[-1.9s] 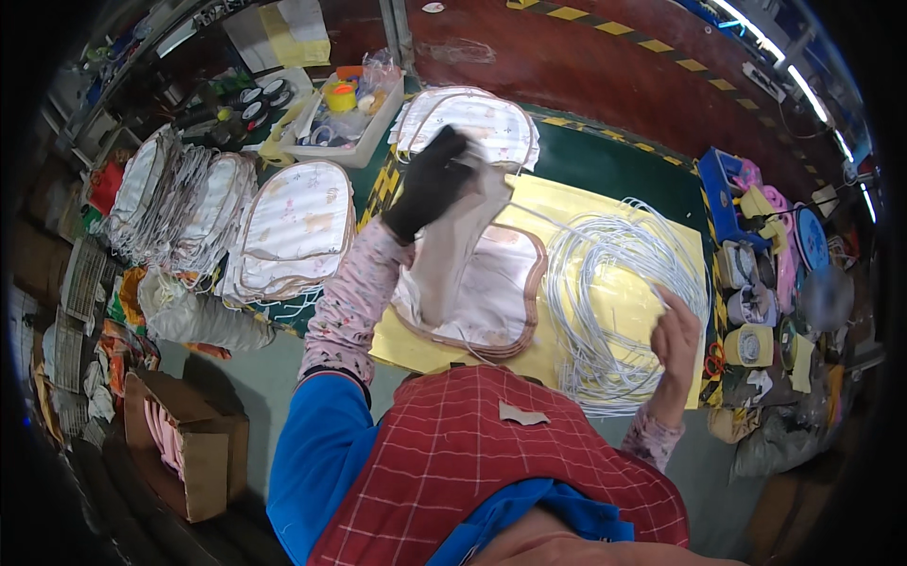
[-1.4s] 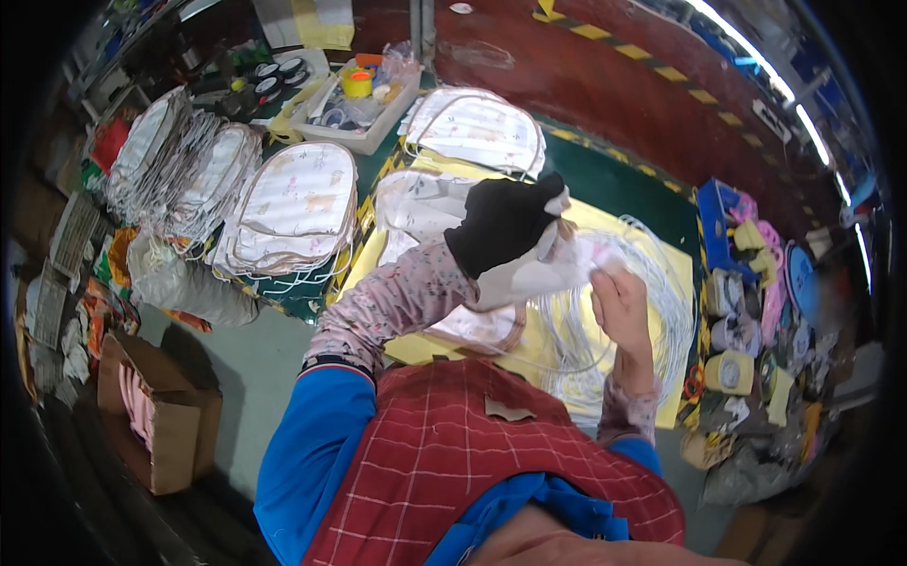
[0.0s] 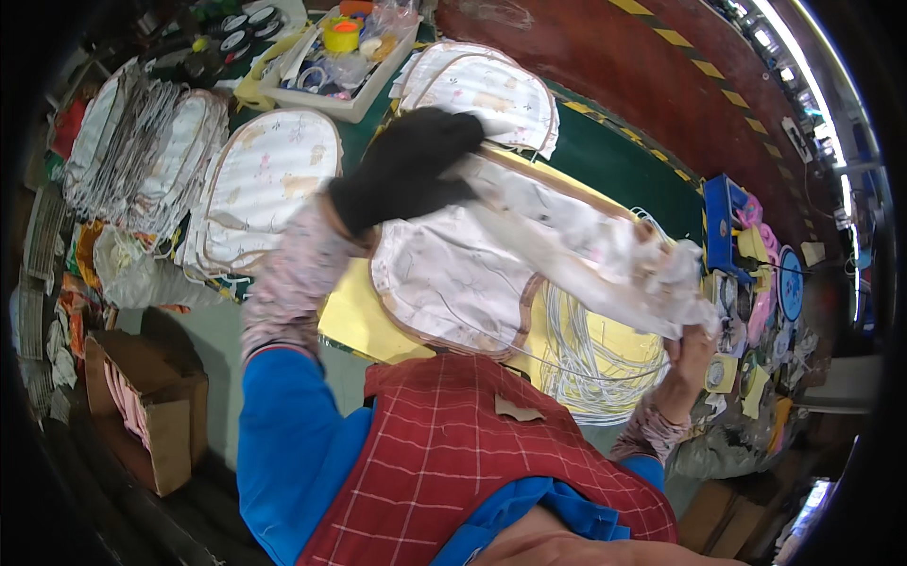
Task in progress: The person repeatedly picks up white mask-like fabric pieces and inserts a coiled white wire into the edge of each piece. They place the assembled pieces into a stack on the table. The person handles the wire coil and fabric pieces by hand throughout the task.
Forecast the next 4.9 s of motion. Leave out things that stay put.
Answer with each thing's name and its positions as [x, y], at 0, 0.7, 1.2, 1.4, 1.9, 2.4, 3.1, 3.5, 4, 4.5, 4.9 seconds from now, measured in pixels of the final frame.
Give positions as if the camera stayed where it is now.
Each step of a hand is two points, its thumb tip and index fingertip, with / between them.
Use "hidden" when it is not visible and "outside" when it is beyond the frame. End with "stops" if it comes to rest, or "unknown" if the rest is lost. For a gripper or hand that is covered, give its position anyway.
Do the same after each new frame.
white fabric piece with brown trim: [581, 248] [459, 84] [445, 66] stops
white fabric piece with brown trim: [451, 280] [451, 280] [451, 280] [451, 280] [451, 280] [451, 280] [483, 257] [485, 242] [569, 283] [591, 266] [576, 290]
white wire loop: [645, 371] [368, 227] hidden hidden hidden hidden hidden hidden hidden hidden hidden
white wire loop: hidden hidden [638, 405] [636, 394] [697, 381] [712, 323] [698, 364] [701, 362] [668, 372] [656, 390] [654, 391]
left hand: [498, 211]/[500, 163] [372, 126]/[368, 125] [483, 206]/[487, 183] [468, 308]/[475, 280] [515, 344]/[524, 322] [501, 357]/[508, 352] [532, 172]/[527, 174] [530, 179]/[534, 162] [574, 237]/[576, 205] [566, 229]/[560, 205] [465, 271]/[486, 241]
right hand: [678, 305]/[663, 292] [601, 302]/[596, 290] [640, 400]/[641, 401] [634, 394]/[635, 400] [687, 391]/[686, 384] [714, 340]/[705, 319] [698, 387]/[699, 362] [696, 380]/[698, 351] [680, 336]/[674, 340] [650, 340]/[647, 335] [686, 320]/[671, 305]

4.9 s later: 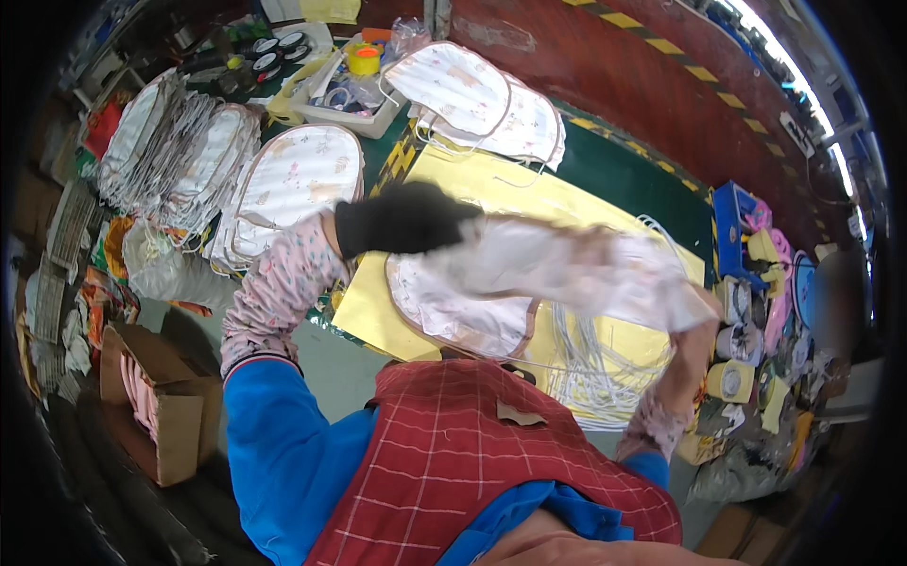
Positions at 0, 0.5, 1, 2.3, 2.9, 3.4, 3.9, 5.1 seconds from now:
white fabric piece with brown trim: [567, 269] [376, 149] [424, 80] [481, 111] stops
white wire loop: [652, 368] [338, 278] hidden hidden hidden hidden hidden hidden
white wire loop: hidden hidden hidden [650, 410] [652, 418] [643, 412] [645, 411] [721, 347]
left hand: [458, 241]/[476, 216] [272, 201]/[275, 192] [434, 102]/[428, 79] [496, 325]/[507, 309] [516, 355]/[528, 345] [516, 375]/[526, 368] [545, 380]/[554, 374] [614, 382]/[626, 370]
right hand: [678, 291]/[663, 280] [499, 156]/[482, 179] [487, 150]/[481, 150] [656, 410]/[657, 413] [659, 415]/[662, 413] [643, 412]/[645, 415] [647, 406]/[649, 411] [734, 344]/[724, 333]

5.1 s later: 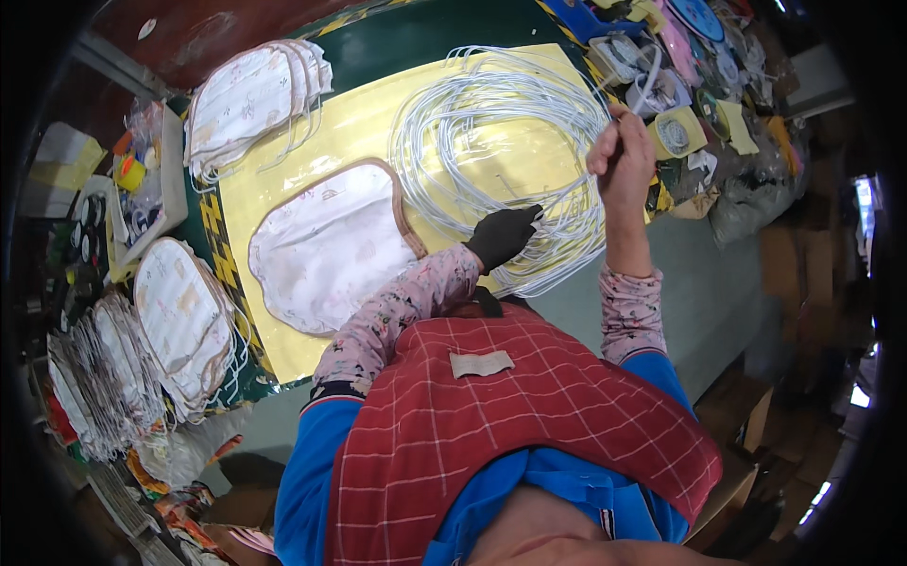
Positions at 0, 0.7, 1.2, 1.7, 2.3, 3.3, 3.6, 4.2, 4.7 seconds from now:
white fabric piece with brown trim: [332, 248] [332, 248] [332, 248] [331, 229] [238, 296] [268, 242] [245, 228] [314, 237] [321, 210]
white wire loop: [624, 127] [722, 102] [548, 139] [591, 166] [441, 194] [576, 237] [559, 238] [510, 287] [542, 244]
left hand: [536, 237]/[540, 215] [543, 201]/[546, 196] [373, 205]/[374, 186] [304, 149]/[312, 142] [358, 191]/[340, 181] [125, 265]/[123, 245] [149, 293]/[130, 272] [203, 246]/[191, 225] [191, 307]/[163, 288]
right hand: [633, 119]/[611, 113] [704, 142]/[676, 122] [553, 150]/[545, 133] [610, 195]/[591, 168] [446, 196]/[409, 163] [595, 121]/[557, 78] [578, 132]/[552, 88] [467, 216]/[424, 195] [523, 168]/[509, 157]

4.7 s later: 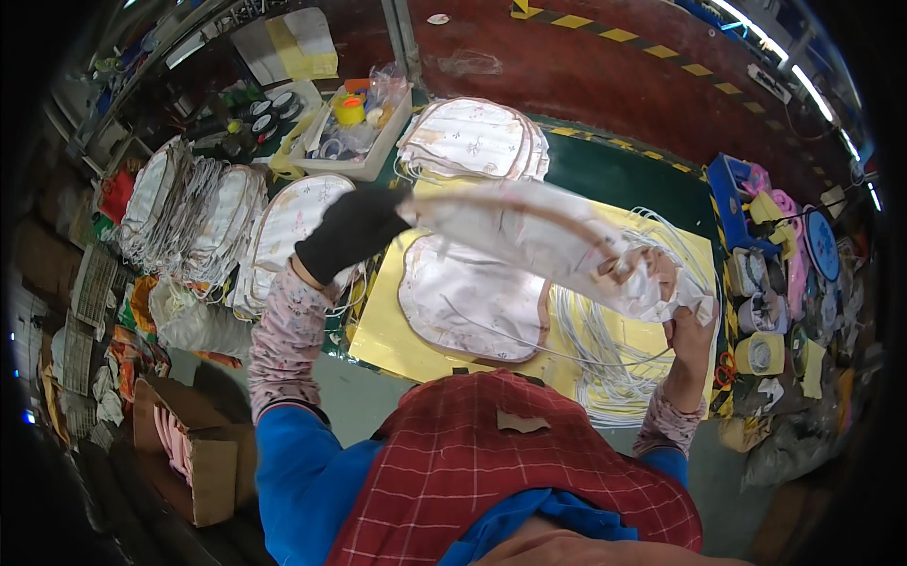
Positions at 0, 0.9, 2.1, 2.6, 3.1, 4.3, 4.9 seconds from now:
white fabric piece with brown trim: [553, 248] [417, 92] [441, 121] stops
white fabric piece with brown trim: [472, 300] [472, 300] [472, 300] [472, 300] [483, 303] [559, 276] [572, 292]
white wire loop: hidden hidden [675, 307] [739, 307] [686, 300] [660, 389] [664, 319]
left hand: [416, 228]/[409, 198] [395, 127]/[379, 120] [560, 409]/[577, 396] [544, 355]/[551, 351] [524, 255]/[524, 252] [483, 199]/[481, 178] [487, 213]/[492, 179]
right hand: [669, 302]/[665, 291] [602, 333]/[593, 329] [692, 302]/[672, 280] [746, 315]/[725, 298] [690, 313]/[686, 299] [660, 310]/[648, 277] [640, 318]/[631, 285]

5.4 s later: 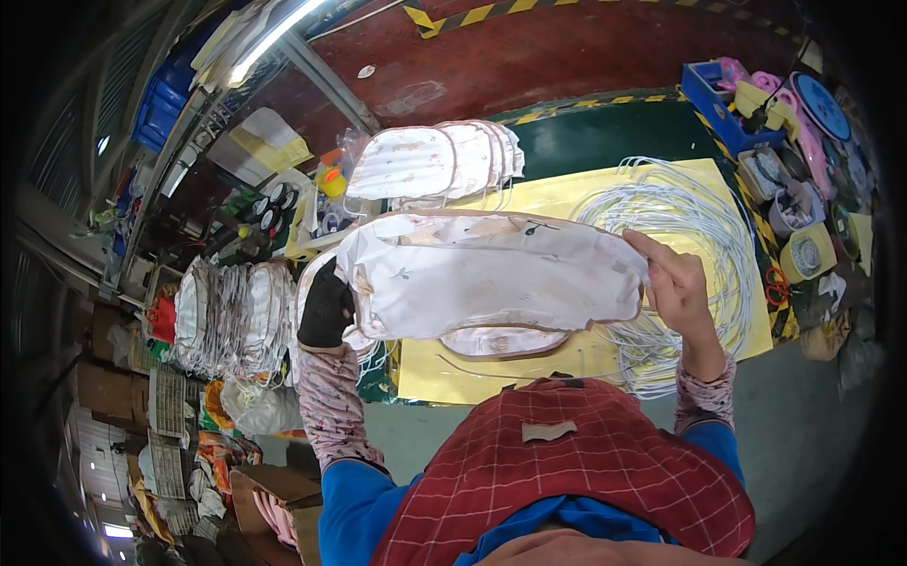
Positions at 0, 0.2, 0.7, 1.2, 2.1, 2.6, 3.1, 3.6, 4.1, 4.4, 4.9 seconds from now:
white fabric piece with brown trim: [489, 276] [487, 283] [496, 296] [508, 275] [472, 218] [394, 138] [408, 161] stops
white fabric piece with brown trim: [503, 341] [503, 341] [503, 341] [503, 341] [503, 341] [503, 341] [503, 341] [503, 341] [505, 291] [503, 274] [447, 268]
white wire loop: [645, 290] [621, 336] [649, 262] [611, 268] [432, 350] hidden hidden hidden hidden hidden hidden
white wire loop: hidden hidden hidden hidden hidden hidden [735, 348] [718, 239] [667, 260] [687, 268] [686, 263]
left hand: [348, 285]/[352, 262] [355, 269]/[364, 254] [401, 253]/[399, 240] [429, 261]/[433, 247] [370, 278]/[373, 271] [420, 166]/[410, 156] [591, 368]/[604, 353] [557, 369]/[562, 364] [530, 243]/[531, 237] [502, 200]/[503, 190] [420, 228]/[415, 215]
right hand: [651, 266]/[628, 238] [623, 280]/[604, 247] [597, 285]/[586, 269] [576, 286]/[560, 265] [575, 263]/[563, 271] [702, 349]/[698, 347] [742, 335]/[738, 336] [698, 238]/[669, 225] [667, 274]/[668, 255] [693, 285]/[687, 261] [703, 286]/[683, 262]

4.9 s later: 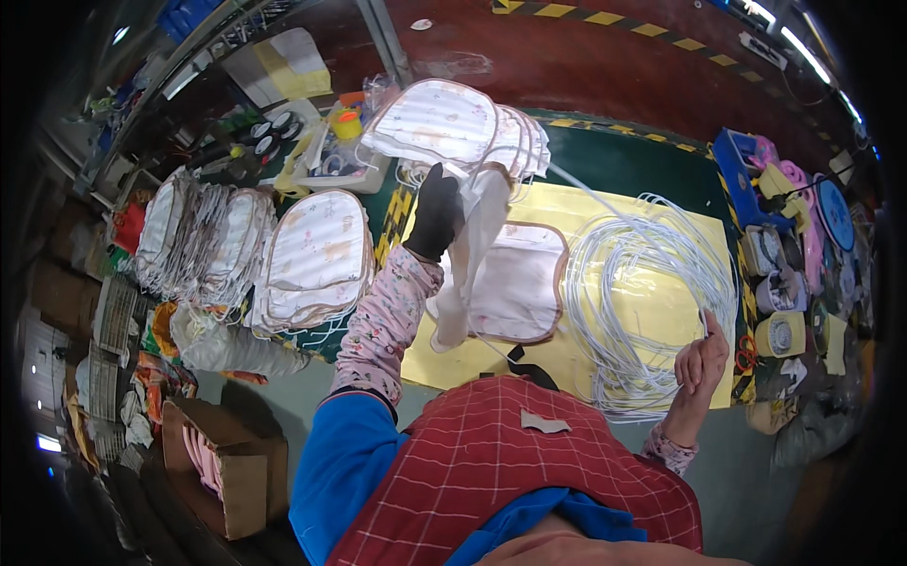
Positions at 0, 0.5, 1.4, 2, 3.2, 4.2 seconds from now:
white fabric piece with brown trim: [471, 248] [540, 247] [524, 281] [534, 305] [442, 127] [442, 127]
white wire loop: [701, 314] [666, 316] [597, 309] [634, 348] hidden hidden
white wire loop: hidden hidden hidden hidden [688, 393] [702, 326]
left hand: [454, 198]/[455, 184] [534, 246]/[535, 214] [487, 233]/[480, 207] [418, 273]/[426, 244] [532, 285]/[535, 275] [554, 390]/[565, 385]
right hand: [711, 338]/[699, 312] [652, 315]/[638, 280] [589, 315]/[580, 312] [620, 290]/[610, 294] [686, 392]/[686, 394] [699, 305]/[683, 285]

